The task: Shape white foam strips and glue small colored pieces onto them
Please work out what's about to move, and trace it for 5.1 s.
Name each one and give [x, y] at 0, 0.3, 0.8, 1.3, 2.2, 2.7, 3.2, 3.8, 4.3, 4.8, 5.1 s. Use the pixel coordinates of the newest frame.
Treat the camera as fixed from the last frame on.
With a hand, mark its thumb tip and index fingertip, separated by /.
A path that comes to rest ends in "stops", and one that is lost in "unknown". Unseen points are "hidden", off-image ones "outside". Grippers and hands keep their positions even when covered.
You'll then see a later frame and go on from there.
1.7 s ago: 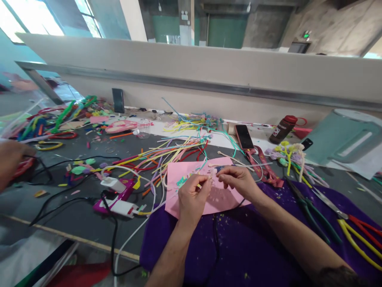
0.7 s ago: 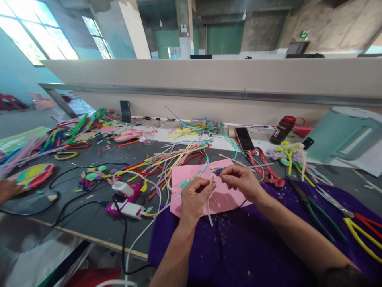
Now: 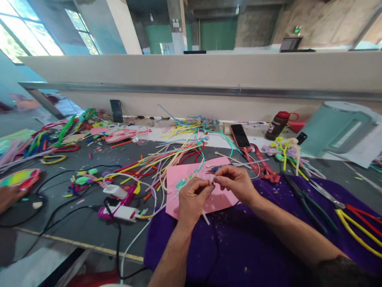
white foam strip: [205, 214] [205, 214] [203, 201] [209, 210] [192, 208] [191, 207] stops
left hand: [212, 187]/[212, 188] [213, 187]/[212, 188] [204, 182]/[202, 185] [206, 182]/[208, 183] [196, 176]/[196, 181] [199, 177]/[199, 182] [199, 176]/[199, 182] [199, 177]/[199, 183] [200, 177]/[200, 182] [195, 176]/[196, 181] [196, 176]/[196, 181]
right hand: [215, 180]/[215, 180] [215, 179]/[216, 181] [212, 183]/[210, 183] [205, 192]/[206, 198] [225, 174]/[224, 178] [220, 181]/[218, 181] [218, 182]/[218, 180] [214, 186]/[214, 186] [213, 188]/[209, 183] [214, 183]/[206, 182] [215, 187]/[209, 188]

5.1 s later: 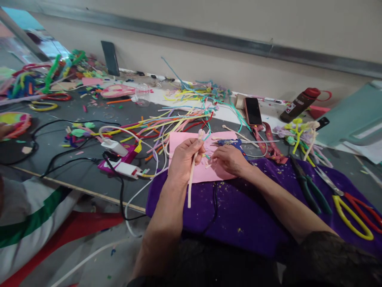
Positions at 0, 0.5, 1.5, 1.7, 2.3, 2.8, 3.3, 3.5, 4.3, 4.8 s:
white foam strip: [192, 170] [191, 170] [190, 171] [191, 170] [194, 172] [200, 173] stops
left hand: [202, 142]/[202, 148] [202, 141]/[201, 148] [201, 141]/[202, 148] [201, 142]/[202, 148] [208, 144]/[206, 151] [215, 147]/[210, 151] stops
right hand: [217, 159]/[211, 159] [211, 159]/[203, 155] [212, 162]/[210, 162] [217, 159]/[216, 159] [217, 152]/[216, 151] [217, 150]/[217, 152] [217, 150]/[216, 152] [217, 150]/[216, 152] stops

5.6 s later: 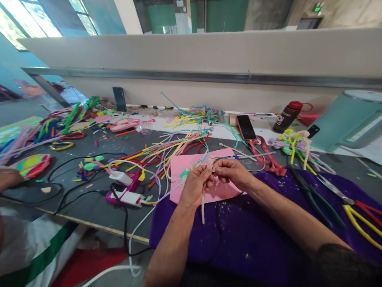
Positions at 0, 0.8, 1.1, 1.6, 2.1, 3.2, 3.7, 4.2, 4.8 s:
blue hot glue gun: [228, 158] [228, 158] [228, 158] [231, 155] [238, 146] [231, 156] [231, 157] stops
left hand: [212, 169]/[211, 174] [210, 167]/[208, 171] [208, 166]/[205, 172] [204, 166]/[202, 170] [198, 165]/[197, 169] stops
right hand: [216, 171]/[215, 173] [232, 153]/[230, 155] [242, 164]/[246, 166] [238, 164]/[239, 163] [237, 161]/[235, 153] [233, 170]/[231, 176] [233, 171]/[230, 167] [233, 171]/[230, 164] [231, 172]/[231, 169]

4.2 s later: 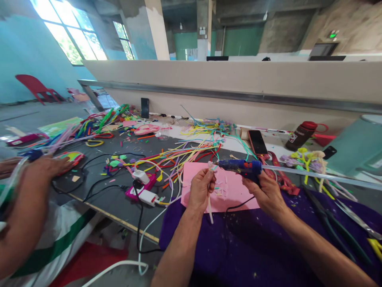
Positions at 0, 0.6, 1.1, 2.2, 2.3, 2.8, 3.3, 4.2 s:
white foam strip: [209, 198] [209, 198] [209, 198] [208, 198] [208, 198] [208, 195] [210, 197] [219, 204]
blue hot glue gun: [245, 168] [243, 169] [245, 168] [241, 170] [242, 170] [252, 159] [240, 168] [236, 169]
left hand: [213, 171]/[212, 177] [212, 170]/[212, 177] [213, 171]/[212, 177] [212, 170]/[211, 175] [212, 170]/[211, 176] [212, 170]/[211, 175] [216, 172]/[215, 178] [231, 180]/[229, 187]
right hand: [245, 181]/[243, 174] [243, 182]/[243, 180] [245, 182]/[243, 176] [242, 183]/[242, 181] [243, 183]/[243, 180] [250, 171]/[248, 173] [243, 173]/[244, 176] [235, 184]/[234, 184]

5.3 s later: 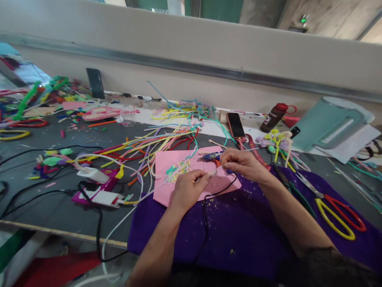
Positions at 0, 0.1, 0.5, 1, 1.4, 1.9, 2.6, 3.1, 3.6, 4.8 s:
white foam strip: [210, 175] [211, 176] [213, 177] [213, 178] [212, 178] [211, 175] [211, 175] [211, 174] [211, 174] [191, 186]
left hand: [210, 176]/[210, 182] [211, 178]/[211, 184] [212, 180]/[213, 186] [213, 181]/[213, 187] [212, 181]/[213, 188] [211, 179]/[211, 186] [209, 176]/[211, 185] [209, 175]/[210, 184] [208, 175]/[210, 183] [192, 168]/[195, 167]
right hand: [224, 166]/[225, 169] [223, 168]/[225, 171] [221, 175]/[221, 176] [220, 177]/[220, 178] [219, 177]/[219, 178] [222, 170]/[217, 171] [214, 184]/[207, 170] [214, 183]/[208, 170] [214, 183]/[207, 168] [199, 187]/[193, 183]

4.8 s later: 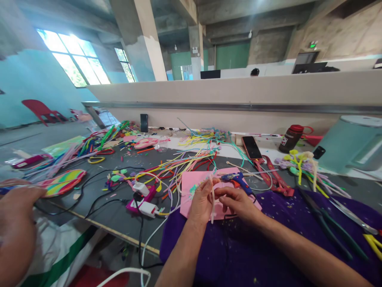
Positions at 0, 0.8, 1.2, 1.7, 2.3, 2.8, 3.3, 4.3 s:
white foam strip: [213, 199] [226, 206] [204, 188] [217, 210] [222, 220] [239, 213] [232, 210] [232, 215]
left hand: [213, 183]/[215, 183] [211, 180]/[212, 181] [202, 175]/[203, 177] [223, 189]/[224, 191] [234, 198]/[235, 200] [241, 186]/[239, 186] [235, 184]/[234, 184] [235, 188]/[236, 187]
right hand: [219, 199]/[215, 197] [222, 202]/[224, 208] [242, 185]/[243, 189] [244, 182]/[245, 189] [240, 190]/[237, 192] [253, 176]/[254, 182] [290, 198]/[288, 201] [252, 195]/[248, 187]

